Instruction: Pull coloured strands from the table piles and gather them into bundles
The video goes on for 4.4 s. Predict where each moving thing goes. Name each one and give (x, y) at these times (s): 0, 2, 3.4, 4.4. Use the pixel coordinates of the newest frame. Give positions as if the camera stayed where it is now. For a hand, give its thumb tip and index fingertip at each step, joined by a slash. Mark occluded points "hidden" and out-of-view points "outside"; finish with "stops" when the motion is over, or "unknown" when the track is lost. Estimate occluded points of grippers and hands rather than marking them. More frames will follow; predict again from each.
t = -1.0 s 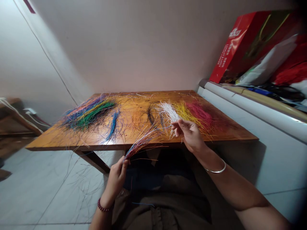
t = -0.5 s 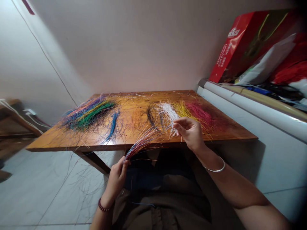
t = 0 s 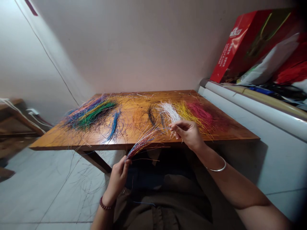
bundle of mixed-colour strands: (137, 146) (142, 150) (138, 145) (109, 140)
left hand: (129, 160)/(130, 166) (136, 159)/(138, 165) (135, 157)/(137, 163) (109, 154)/(114, 160)
right hand: (172, 127)/(170, 126) (118, 99)/(121, 96) (156, 137)/(155, 134) (191, 103)/(190, 105)

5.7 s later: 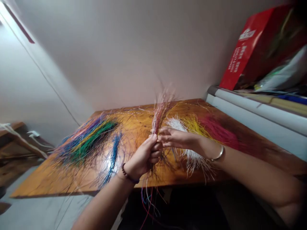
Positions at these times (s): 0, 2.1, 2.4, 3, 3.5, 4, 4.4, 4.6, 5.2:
bundle of mixed-colour strands: (155, 130) (153, 118) (154, 119) (155, 119) (155, 120) (159, 121) (162, 125) (162, 126) (160, 126)
left hand: (157, 136)/(156, 144) (156, 122)/(156, 127) (158, 122)/(157, 128) (159, 123)/(158, 128) (158, 123)/(157, 129) (163, 127)/(162, 130) (169, 129)/(167, 132) stops

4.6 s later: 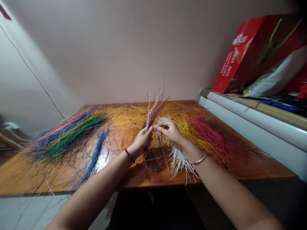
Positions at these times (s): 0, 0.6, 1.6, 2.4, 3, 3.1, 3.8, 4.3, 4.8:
left hand: (155, 126)/(154, 131) (155, 127)/(152, 132) (156, 128)/(153, 132) (153, 126)/(146, 133) (152, 125)/(148, 130) (152, 125)/(149, 129) (151, 125)/(150, 129) (152, 126)/(150, 130) (157, 129)/(154, 133)
right hand: (155, 126)/(154, 128) (155, 126)/(155, 126) (161, 124)/(157, 124) (162, 121)/(166, 129) (230, 100)/(222, 109) (222, 105)/(219, 113) (192, 139)/(188, 138) (179, 126)/(178, 125) (161, 125)/(161, 124)

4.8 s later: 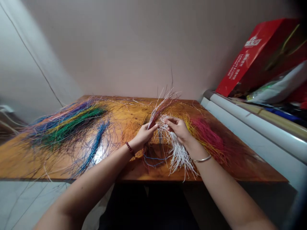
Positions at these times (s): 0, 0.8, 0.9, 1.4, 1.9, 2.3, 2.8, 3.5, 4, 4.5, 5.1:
bundle of mixed-colour strands: (152, 121) (157, 122) (157, 122) (155, 121) (157, 123) (157, 121) (151, 117) (137, 110) (102, 95) (73, 86) (146, 108)
left hand: (160, 125)/(156, 129) (163, 128)/(155, 132) (162, 128)/(155, 132) (160, 127)/(154, 131) (162, 129)/(154, 133) (160, 127)/(154, 132) (155, 122)/(154, 127) (143, 112)/(142, 117) (107, 98)/(108, 104) (82, 94)/(83, 102) (155, 111)/(154, 116)
right hand: (164, 122)/(164, 121) (169, 119)/(169, 118) (169, 119)/(169, 118) (169, 119)/(169, 119) (168, 121)/(167, 121) (164, 123)/(161, 122) (174, 115)/(172, 116) (198, 109)/(192, 112) (178, 107)/(176, 102) (133, 130)/(133, 132) (158, 114)/(154, 113)

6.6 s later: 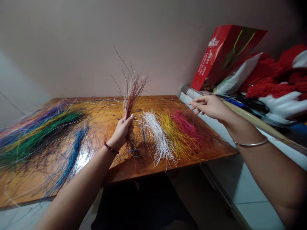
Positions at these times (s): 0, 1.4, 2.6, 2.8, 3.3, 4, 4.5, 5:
bundle of mixed-colour strands: (128, 114) (121, 107) (144, 120) stops
left hand: (135, 115)/(136, 120) (125, 110)/(129, 113) (143, 123)/(141, 127) (143, 123)/(142, 127) (141, 123)/(141, 125) (132, 118)/(134, 123) (133, 117)/(138, 120) (132, 115)/(142, 121)
right hand: (188, 103)/(189, 106) (190, 110)/(194, 113) (143, 119)/(140, 119) stops

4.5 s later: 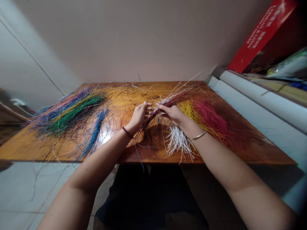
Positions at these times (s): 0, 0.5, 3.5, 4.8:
left hand: (147, 102)/(153, 105) (146, 98)/(156, 107) (230, 101)/(220, 98) (171, 101)/(171, 102)

